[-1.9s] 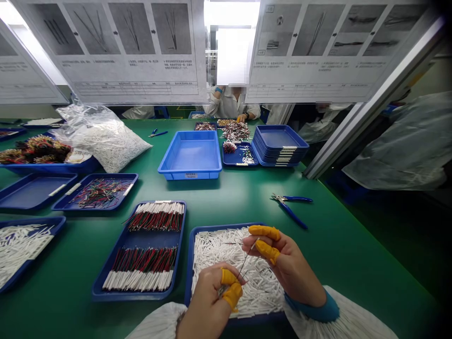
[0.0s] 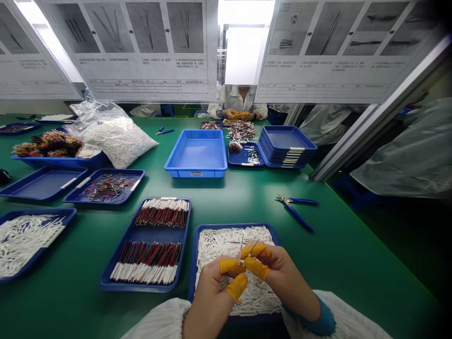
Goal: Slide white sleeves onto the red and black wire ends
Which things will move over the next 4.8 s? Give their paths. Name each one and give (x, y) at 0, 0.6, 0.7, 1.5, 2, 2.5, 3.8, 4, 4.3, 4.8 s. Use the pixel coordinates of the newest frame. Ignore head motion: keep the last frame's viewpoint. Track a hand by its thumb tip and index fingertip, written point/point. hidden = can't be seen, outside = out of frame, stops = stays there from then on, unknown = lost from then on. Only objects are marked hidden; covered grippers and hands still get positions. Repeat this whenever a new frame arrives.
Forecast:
red and black wire assembly: (242, 256) (244, 257) (245, 258) (244, 262) (239, 261) (242, 268) (251, 276) (248, 270) (228, 268) (131, 278)
left hand: (246, 278)/(247, 278) (248, 281)/(248, 291) (249, 282)/(247, 293) (248, 281)/(248, 291) (244, 275)/(238, 287) (250, 284)/(256, 303) (247, 286)/(242, 311) (246, 282)/(246, 301) (219, 286)/(224, 286) (141, 288)/(145, 271)
right hand: (242, 263)/(240, 264) (242, 263)/(243, 260) (243, 262)/(243, 260) (240, 274)/(239, 265) (243, 265)/(248, 273) (245, 267)/(246, 270) (250, 258)/(258, 277) (254, 257)/(257, 269) (255, 263)/(247, 255) (246, 268)/(239, 259)

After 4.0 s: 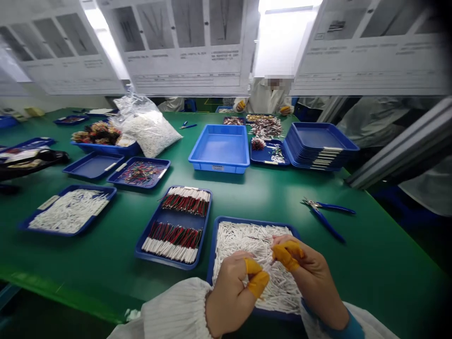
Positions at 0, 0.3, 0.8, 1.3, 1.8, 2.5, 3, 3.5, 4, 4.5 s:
red and black wire assembly: (269, 264) (248, 259) (161, 250) hidden hidden hidden hidden hidden hidden hidden
red and black wire assembly: hidden hidden (257, 242) (260, 241) (260, 239) (265, 237) (262, 247) (258, 245) (260, 248) (263, 252)
left hand: (267, 274)/(266, 292) (239, 273)/(244, 274) (168, 260)/(172, 247) (311, 322)/(315, 293) (289, 300)/(300, 289) (269, 286)/(279, 286) (254, 265)/(260, 259) (264, 263)/(259, 268) (262, 264)/(256, 270) (269, 273)/(260, 276)
right hand: (277, 253)/(279, 265) (276, 260)/(268, 250) (265, 263)/(259, 253) (277, 239)/(267, 240) (279, 243)/(268, 238) (272, 244)/(265, 241) (263, 254)/(260, 246) (268, 257)/(264, 248) (271, 243)/(269, 251) (277, 241)/(280, 257)

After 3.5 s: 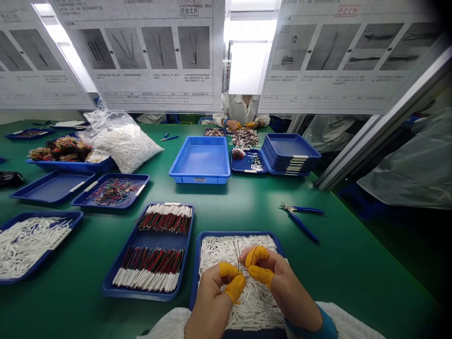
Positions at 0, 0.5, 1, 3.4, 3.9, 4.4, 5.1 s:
left hand: (247, 280)/(243, 286) (245, 281)/(239, 289) (252, 290)/(243, 295) (241, 284)/(236, 270) (246, 281)/(246, 272) (245, 284)/(247, 283) (245, 288)/(248, 286)
right hand: (250, 273)/(245, 264) (251, 257)/(250, 266) (257, 254)/(261, 271) unknown

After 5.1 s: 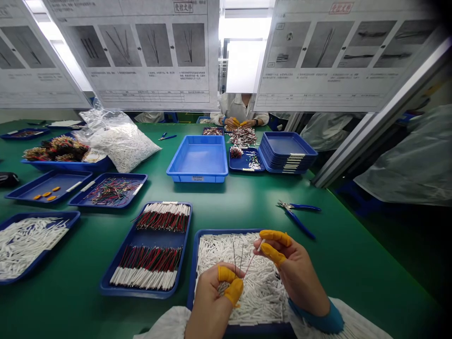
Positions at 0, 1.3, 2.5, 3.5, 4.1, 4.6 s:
red and black wire assembly: (242, 264) (239, 264) (245, 267) (254, 278) (251, 281) (246, 273)
white sleeve: (260, 246) (248, 268) hidden hidden hidden hidden
left hand: (241, 284)/(244, 282) (243, 281)/(245, 281) (249, 288)/(252, 288) (257, 306)/(247, 313) (252, 303)/(247, 312) (249, 294)/(254, 301)
right hand: (262, 243)/(261, 237) (249, 262)/(246, 250) (261, 244)/(255, 243) (263, 248)/(259, 238) (252, 268)/(247, 254) (245, 280)/(245, 283)

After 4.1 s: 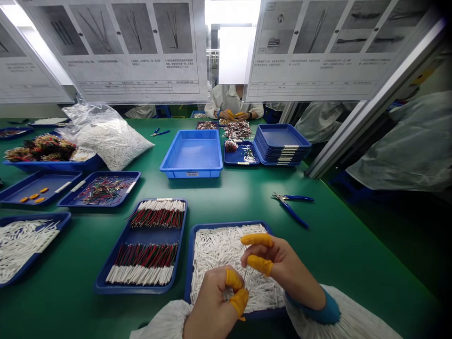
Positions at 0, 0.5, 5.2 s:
left hand: (247, 292)/(242, 301) (244, 284)/(249, 291) (247, 284)/(249, 273)
right hand: (246, 260)/(242, 246) (239, 271)/(239, 274) unknown

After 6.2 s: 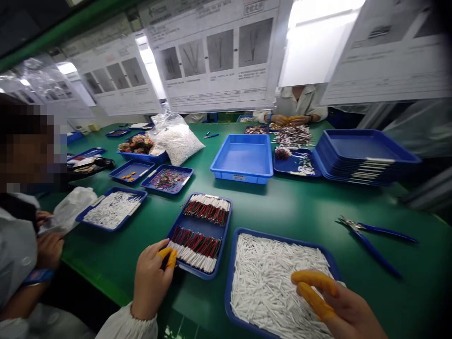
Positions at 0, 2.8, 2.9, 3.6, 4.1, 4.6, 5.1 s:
blue-handled wire cutters: (371, 234) (371, 234) (371, 234) (370, 245) (385, 242) outside outside
small blue tray with wire bundle and offcuts: (295, 162) (295, 162) (295, 162) (296, 161) (305, 179) (360, 234) (433, 298)
left hand: (172, 254)/(173, 250) (286, 248)/(309, 222) (287, 221)/(302, 201) (298, 179)/(299, 174) (306, 204)/(308, 197) (360, 272)/(358, 271) outside
right hand: (304, 291)/(294, 280) (390, 261)/(384, 228) (397, 263)/(385, 232) (410, 265)/(384, 249) (412, 262)/(397, 248) outside outside

